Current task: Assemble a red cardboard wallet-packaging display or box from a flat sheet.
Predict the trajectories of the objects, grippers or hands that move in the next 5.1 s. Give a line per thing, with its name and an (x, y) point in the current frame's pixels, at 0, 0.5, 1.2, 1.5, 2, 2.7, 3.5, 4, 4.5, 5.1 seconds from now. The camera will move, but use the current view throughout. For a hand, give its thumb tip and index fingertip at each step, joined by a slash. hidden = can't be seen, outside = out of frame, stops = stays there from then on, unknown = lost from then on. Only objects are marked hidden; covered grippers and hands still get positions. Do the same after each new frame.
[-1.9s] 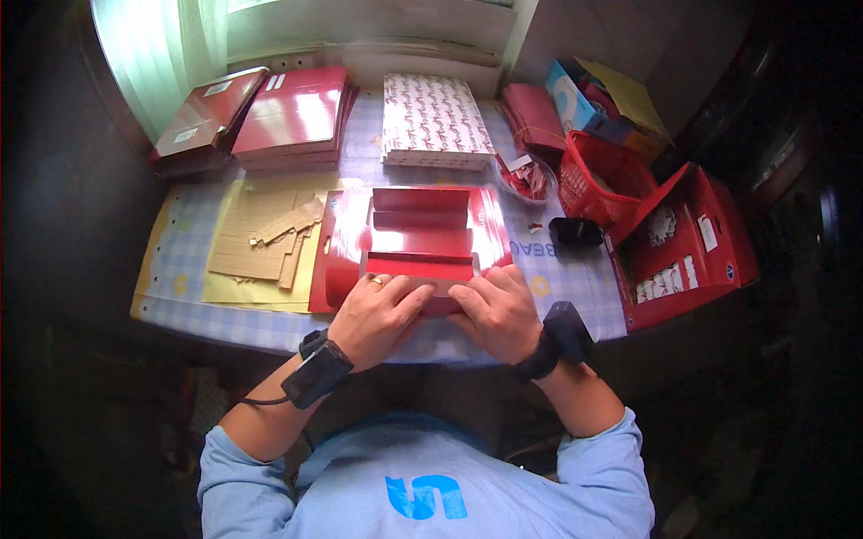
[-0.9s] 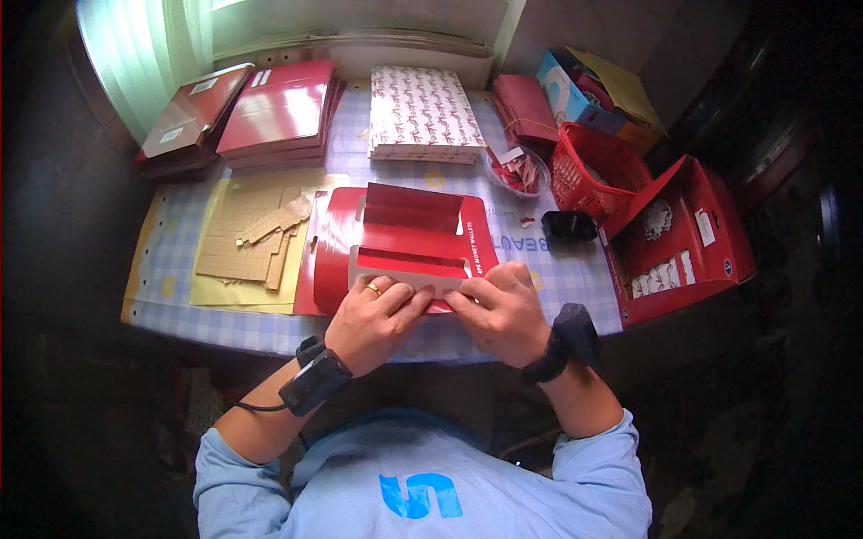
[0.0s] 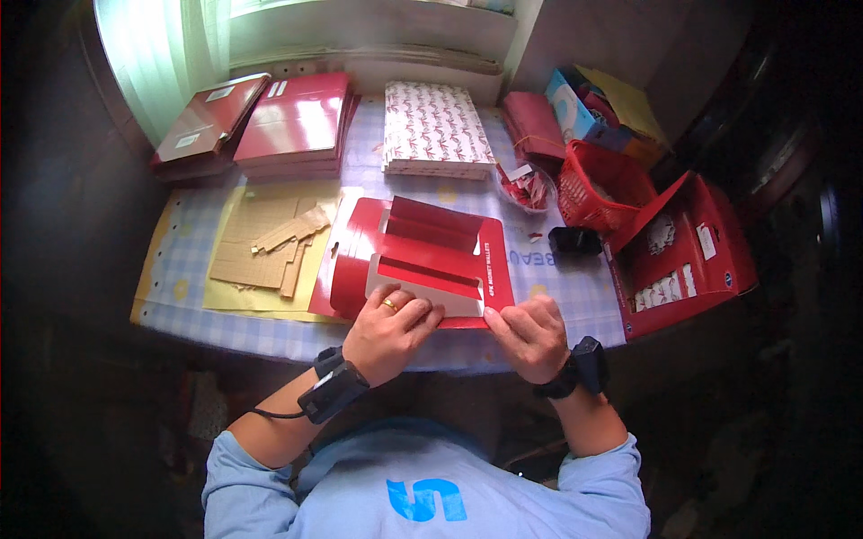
red cardboard wallet package: (421, 263) (424, 262) (427, 273) (430, 277) (426, 289) (429, 281) (416, 287) (406, 285) (398, 286) (452, 207)
left hand: (420, 329)/(439, 310) (429, 329)/(444, 309) (352, 321)/(371, 347) (363, 335)/(387, 359) (368, 346)/(399, 379) (383, 354)/(401, 338) (375, 361)/(382, 353) (342, 358)/(352, 346) (326, 351)/(344, 335) (302, 279)/(307, 261)
right hand: (498, 330)/(491, 312) (467, 336)/(457, 315) (479, 328)/(472, 317) (468, 337)/(457, 322) (463, 348)/(447, 329) (457, 347)/(444, 329) (492, 348)/(484, 335) (500, 351)/(504, 339) (493, 350)/(497, 340) (545, 271)/(544, 215)

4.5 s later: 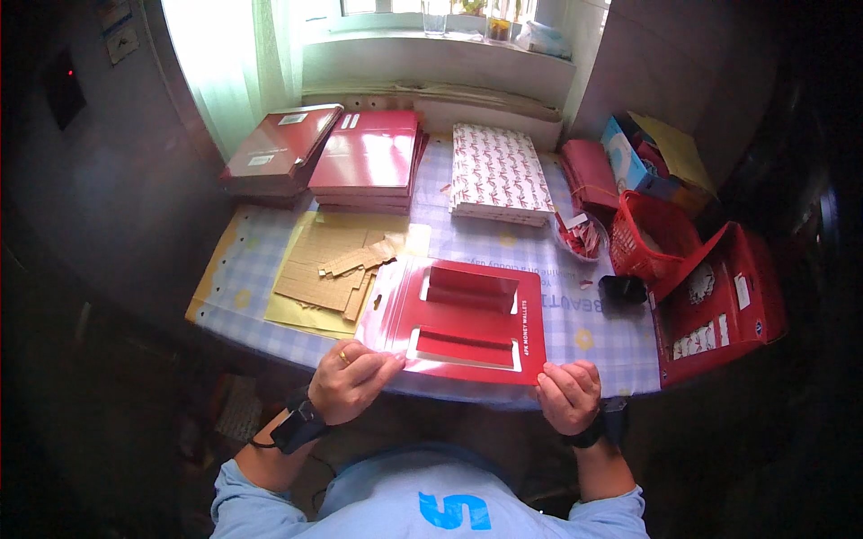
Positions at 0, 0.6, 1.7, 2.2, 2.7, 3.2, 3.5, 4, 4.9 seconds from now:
red cardboard wallet package: (456, 321) (513, 253) (488, 318) (483, 335) (482, 353) (475, 358) (473, 355) (466, 356) (466, 360)
left hand: (381, 373)/(401, 360) (371, 306)/(378, 290) (424, 257)/(415, 231) (421, 276)/(415, 248) (419, 289)/(416, 271) (418, 280)/(415, 282) (415, 257)/(414, 251) (463, 272)/(461, 264) (456, 288)/(458, 282)
right hand: (535, 387)/(541, 378) (591, 316)/(594, 264) (554, 277)/(574, 247) (557, 286)/(565, 265) (556, 287)/(551, 281) (539, 286)/(533, 283) (534, 281)/(528, 269) (518, 277)/(516, 271) (489, 289)/(493, 285)

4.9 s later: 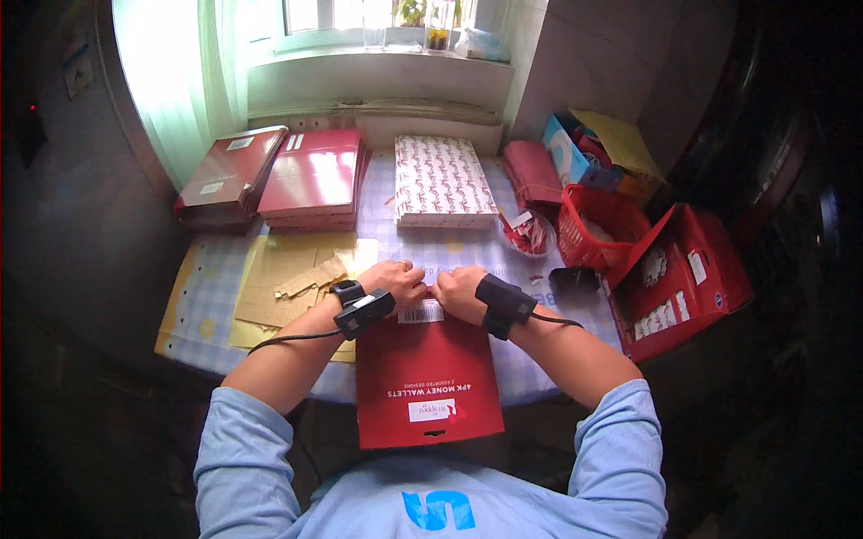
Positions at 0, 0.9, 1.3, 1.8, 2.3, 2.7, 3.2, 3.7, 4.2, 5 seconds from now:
red cardboard wallet package: (427, 365) (426, 367) (423, 364) (421, 364) (418, 382) (416, 407) (413, 413) (410, 416) (424, 403) (440, 404)
left hand: (409, 296)/(410, 290) (375, 296)/(379, 290) (377, 294)/(376, 288) (396, 295)/(398, 284) (420, 314)/(409, 305) (423, 355)/(410, 347) (421, 358)/(408, 353) (420, 356)/(402, 357) (423, 324)/(408, 325) (427, 325)/(416, 324)
right hand: (441, 294)/(445, 290) (446, 297)/(449, 292) (457, 271)/(472, 283) (464, 275)/(467, 290) (460, 293)/(462, 306) (466, 337)/(463, 348) (473, 344)/(458, 348) (465, 369)/(455, 352) (466, 325)/(456, 317) (459, 323)/(460, 313)

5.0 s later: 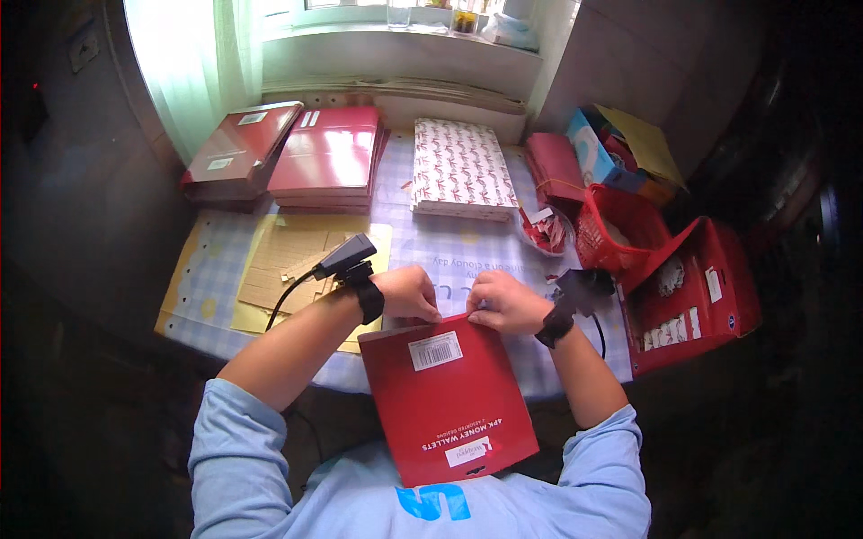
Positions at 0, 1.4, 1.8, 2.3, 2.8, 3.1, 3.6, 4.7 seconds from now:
left hand: (439, 318)/(427, 315) (397, 336)/(384, 336) (398, 336)/(384, 336) (387, 341)/(378, 345) (387, 366)/(391, 345) (382, 359)/(385, 340) (379, 342)/(381, 341) (367, 346)/(373, 327)
right hand: (471, 317)/(473, 308) (434, 341)/(431, 331) (433, 344)/(428, 334) (433, 341)/(427, 333) (432, 342)/(429, 334) (434, 340)/(431, 334) (434, 341)/(430, 333) (421, 347)/(421, 337)

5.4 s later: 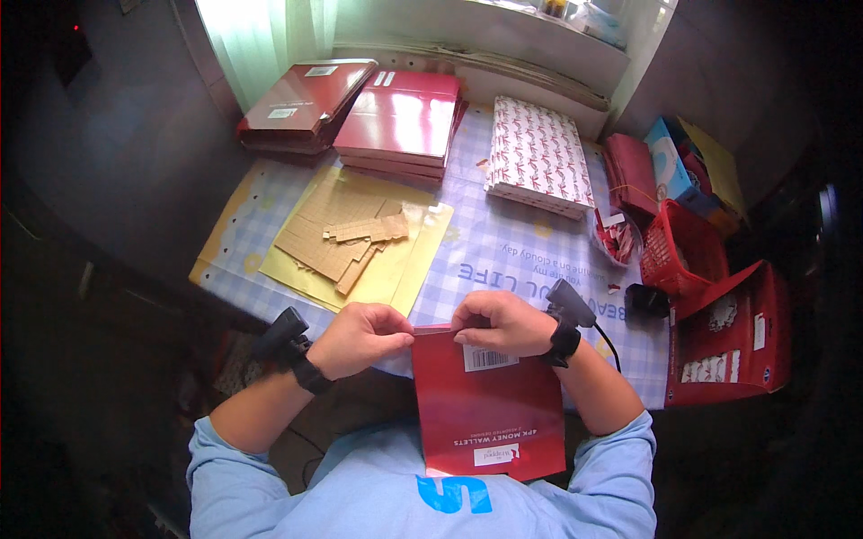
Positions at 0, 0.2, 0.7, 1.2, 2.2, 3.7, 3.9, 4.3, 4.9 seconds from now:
left hand: (408, 339)/(411, 334) (408, 342)/(412, 336) (413, 323)/(414, 317) (418, 340)/(416, 338) (419, 346)/(419, 340) (478, 362)/(494, 342) (476, 360)/(495, 341) (472, 356)/(492, 342) (459, 343)/(467, 321)
right hand: (460, 340)/(457, 330) (459, 340)/(452, 328) (460, 341)/(445, 334) (458, 340)/(453, 333) (548, 326)/(555, 321) (543, 343)/(554, 333) (549, 345)/(555, 335) (556, 348)/(553, 338) (561, 322)/(558, 316)

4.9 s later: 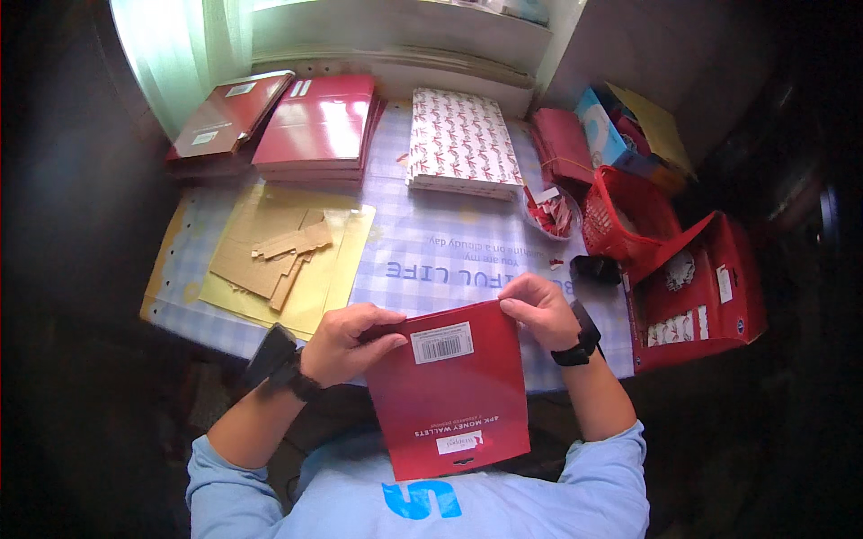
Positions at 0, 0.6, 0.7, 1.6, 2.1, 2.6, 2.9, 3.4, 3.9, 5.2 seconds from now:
red cardboard wallet package: (448, 389) (456, 379) (454, 378) (446, 369) (436, 368) (436, 368) (438, 366) (437, 378) (451, 393) (432, 288)
left hand: (398, 343)/(403, 319) (397, 327)/(401, 292) (396, 324)/(399, 288) (382, 293)/(390, 284) (367, 284)/(379, 280) (373, 283)/(383, 280) (373, 281)/(384, 278) (361, 321)/(372, 312) (393, 376)/(410, 358) (365, 365)/(376, 352)
right hand: (503, 306)/(500, 301) (502, 293)/(493, 288) (499, 286)/(491, 283) (496, 277)/(487, 270) (502, 286)/(491, 277) (507, 288)/(495, 280) (510, 286)/(498, 278) (522, 322)/(515, 312) (522, 350)/(523, 343) (485, 364)/(485, 348)

